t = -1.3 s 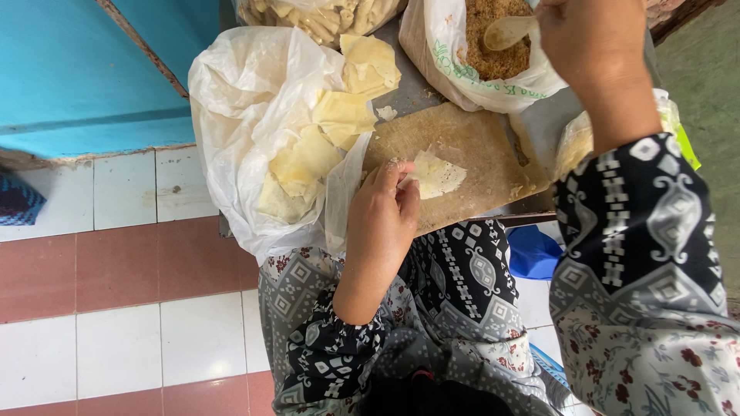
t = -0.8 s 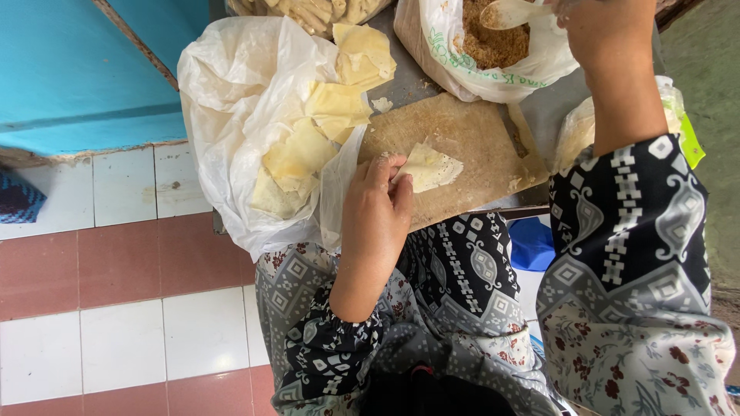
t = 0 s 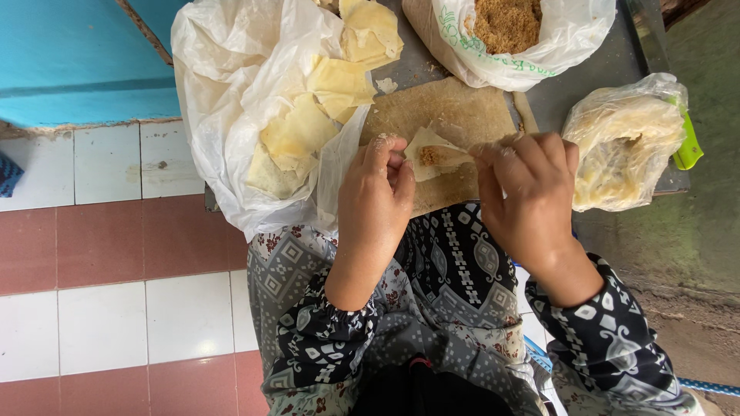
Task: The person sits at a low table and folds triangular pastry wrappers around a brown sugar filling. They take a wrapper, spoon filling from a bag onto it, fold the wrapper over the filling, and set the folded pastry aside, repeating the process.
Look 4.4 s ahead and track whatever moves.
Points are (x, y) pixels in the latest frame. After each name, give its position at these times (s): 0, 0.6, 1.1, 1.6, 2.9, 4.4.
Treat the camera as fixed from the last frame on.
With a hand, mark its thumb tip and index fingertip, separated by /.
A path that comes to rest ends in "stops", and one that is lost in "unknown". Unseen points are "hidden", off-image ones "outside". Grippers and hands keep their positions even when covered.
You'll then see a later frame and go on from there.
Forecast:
white plastic spoon: (451, 155) (515, 40) (518, 23) stops
left hand: (406, 163)/(401, 144) (422, 160)/(418, 139) (420, 169)/(415, 157) (420, 169)/(415, 158) (425, 172)/(419, 163) (422, 168)/(415, 158)
right hand: (484, 162)/(480, 153) (525, 75)/(520, 58) (501, 103)/(506, 99) (451, 146)/(454, 136) (443, 167)/(446, 156) (432, 174)/(432, 142)

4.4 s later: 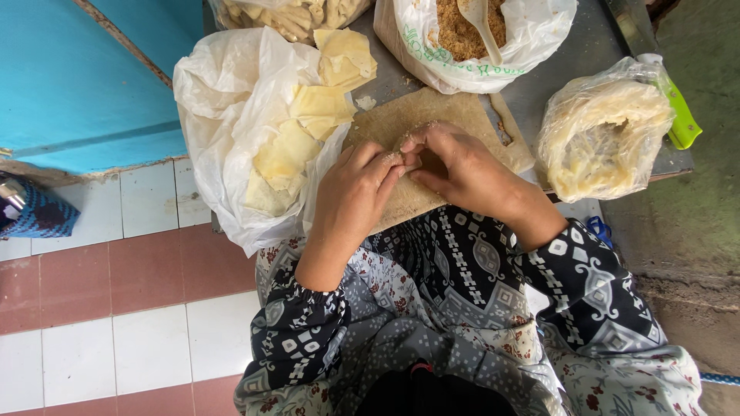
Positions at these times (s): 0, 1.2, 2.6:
left hand: (403, 171)/(396, 162) (394, 178)/(397, 155) (400, 182)/(392, 130)
right hand: (415, 176)/(410, 145) (415, 167)/(413, 142) (428, 173)/(412, 109)

